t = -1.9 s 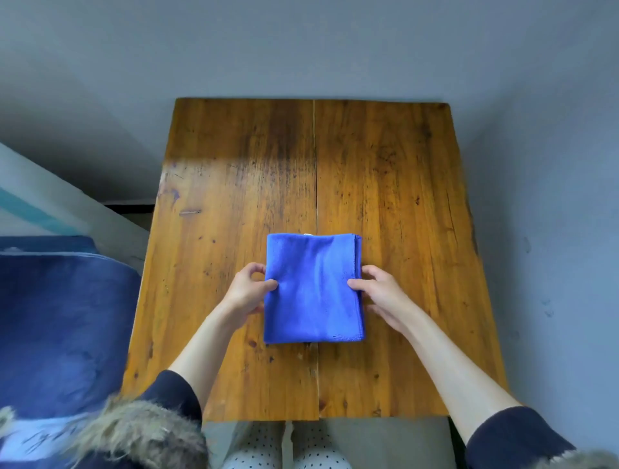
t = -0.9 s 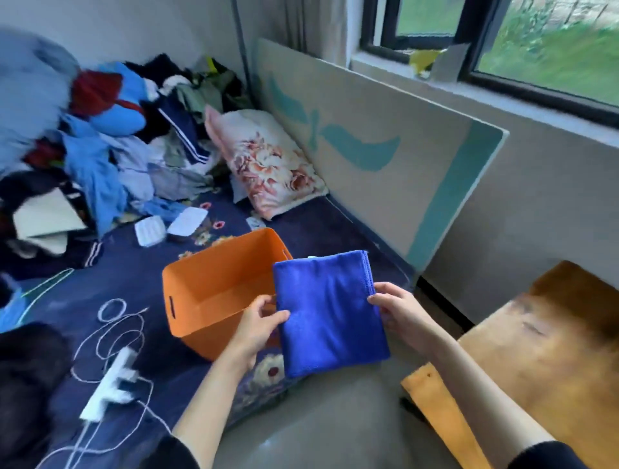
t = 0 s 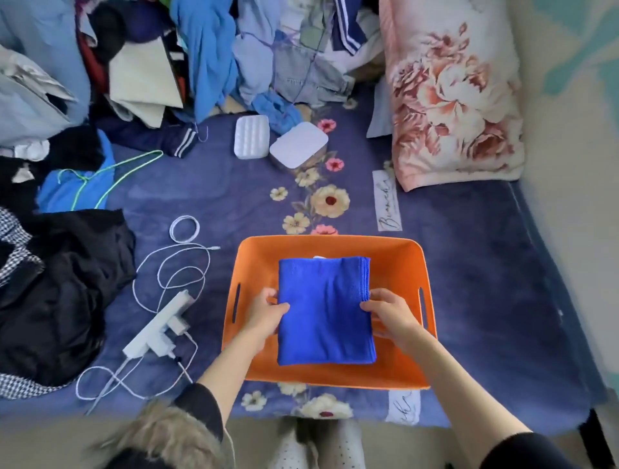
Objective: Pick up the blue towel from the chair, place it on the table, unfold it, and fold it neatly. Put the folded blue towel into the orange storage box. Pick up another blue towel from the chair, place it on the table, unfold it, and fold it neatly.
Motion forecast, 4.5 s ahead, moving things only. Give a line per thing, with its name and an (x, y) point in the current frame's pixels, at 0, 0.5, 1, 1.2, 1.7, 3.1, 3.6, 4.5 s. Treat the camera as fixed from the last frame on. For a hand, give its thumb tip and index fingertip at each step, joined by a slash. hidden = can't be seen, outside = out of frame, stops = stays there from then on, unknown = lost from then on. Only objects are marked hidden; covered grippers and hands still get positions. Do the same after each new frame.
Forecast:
blue towel: (325, 310) (301, 302) (298, 300) (297, 299) (298, 301) (289, 367) hidden hidden
left hand: (286, 302)/(283, 293) (273, 300)/(269, 297) (291, 321)/(290, 278) (292, 332)/(292, 280) (293, 327)/(294, 277) outside unknown
right hand: (360, 303)/(358, 297) (326, 306)/(326, 300) (322, 304)/(319, 298) (323, 300)/(332, 280) (311, 321)/(314, 278) outside unknown

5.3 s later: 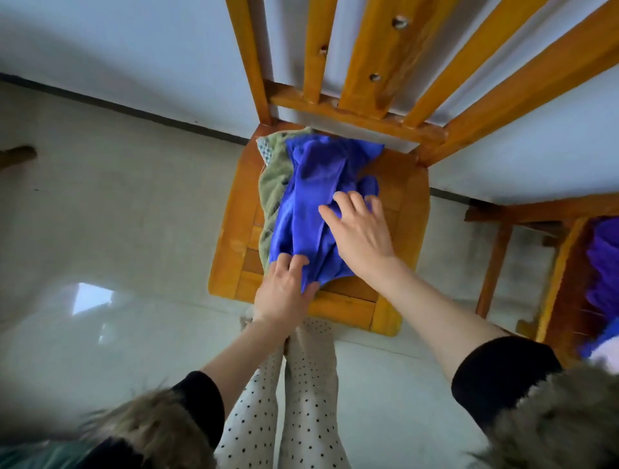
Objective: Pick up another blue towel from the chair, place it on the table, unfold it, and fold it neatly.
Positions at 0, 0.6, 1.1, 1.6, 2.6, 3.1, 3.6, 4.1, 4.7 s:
blue towel: (315, 206) (323, 214) (544, 199) hidden hidden hidden hidden hidden outside
left hand: (315, 279)/(303, 257) (300, 266)/(296, 266) (484, 122)/(451, 144) unknown
right hand: (343, 223)/(327, 203) (376, 189)/(376, 197) outside unknown

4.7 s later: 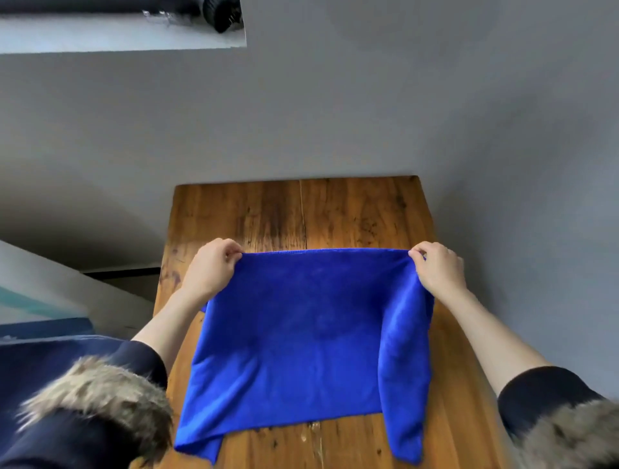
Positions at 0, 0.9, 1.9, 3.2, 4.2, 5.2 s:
blue towel: (311, 338) (305, 332) (284, 327) (277, 326) (278, 332) (300, 333)
left hand: (232, 251)/(239, 252) (204, 303)/(201, 305) (188, 326)/(186, 331) (154, 354)/(156, 356) (165, 386)/(161, 360) (352, 371)/(349, 323)
right hand: (414, 248)/(413, 255) (266, 347)/(287, 304) (266, 349)/(286, 304) (265, 352)/(286, 305) (282, 344)/(291, 319) (437, 317)/(458, 314)

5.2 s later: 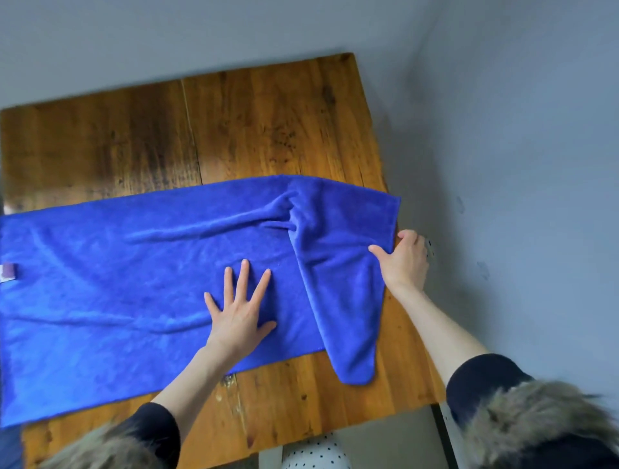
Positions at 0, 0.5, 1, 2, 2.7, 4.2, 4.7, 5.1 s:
blue towel: (198, 290) (204, 288) (190, 289) (146, 301) (150, 294) outside (91, 301) (144, 301)
left hand: (274, 319)/(265, 268) (272, 318)/(266, 268) (292, 278)/(291, 261) (238, 212)/(247, 216) (216, 318)/(203, 330) outside (30, 395)/(26, 373) (74, 365)/(59, 339)
right hand: (373, 245)/(400, 237) (396, 215)/(402, 222) (353, 252)/(352, 245) (265, 315)/(272, 322) (256, 258)/(266, 243) outside (125, 296)/(116, 263) (194, 313)/(194, 279)

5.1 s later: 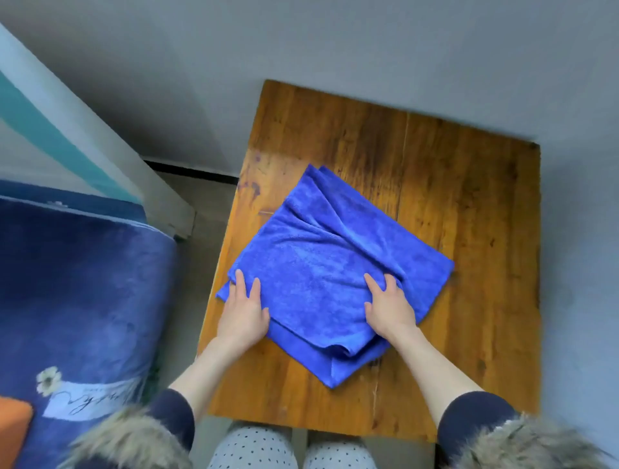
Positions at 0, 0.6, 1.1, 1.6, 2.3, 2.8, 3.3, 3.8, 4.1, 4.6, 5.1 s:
blue towel: (331, 273) (372, 337) (371, 339) (369, 341) (387, 344) (525, 175) outside outside outside (587, 152) (576, 91)
left hand: (266, 302)/(252, 275) (309, 257)/(305, 228) (303, 257)/(307, 260) (289, 256)/(283, 256) (289, 253)/(291, 255) (297, 5)/(310, 4) unknown
right hand: (366, 299)/(369, 271) (432, 301)/(431, 315) (437, 255)/(432, 256) (439, 254)/(437, 251) (496, 276)/(498, 272) outside outside unknown

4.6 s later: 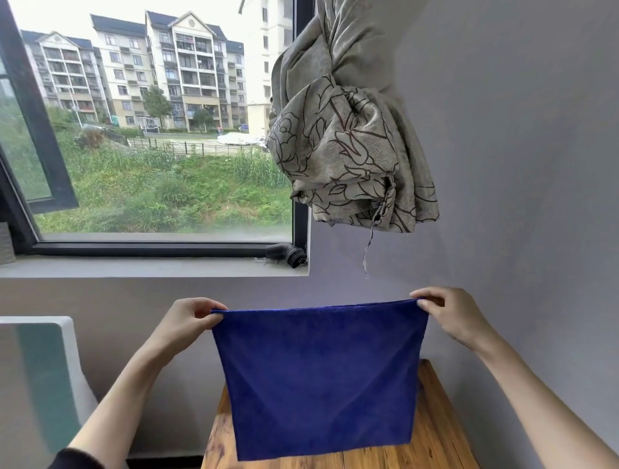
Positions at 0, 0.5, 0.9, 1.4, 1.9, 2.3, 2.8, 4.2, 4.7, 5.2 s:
blue towel: (323, 377) (327, 354) (322, 451) outside outside outside outside outside outside outside
left hand: (220, 314)/(229, 313) (235, 314)/(241, 310) outside outside outside outside outside outside outside outside
right hand: (418, 300)/(408, 296) (422, 301)/(414, 298) outside outside (400, 468)/(395, 465) (394, 464)/(392, 457) outside outside outside outside

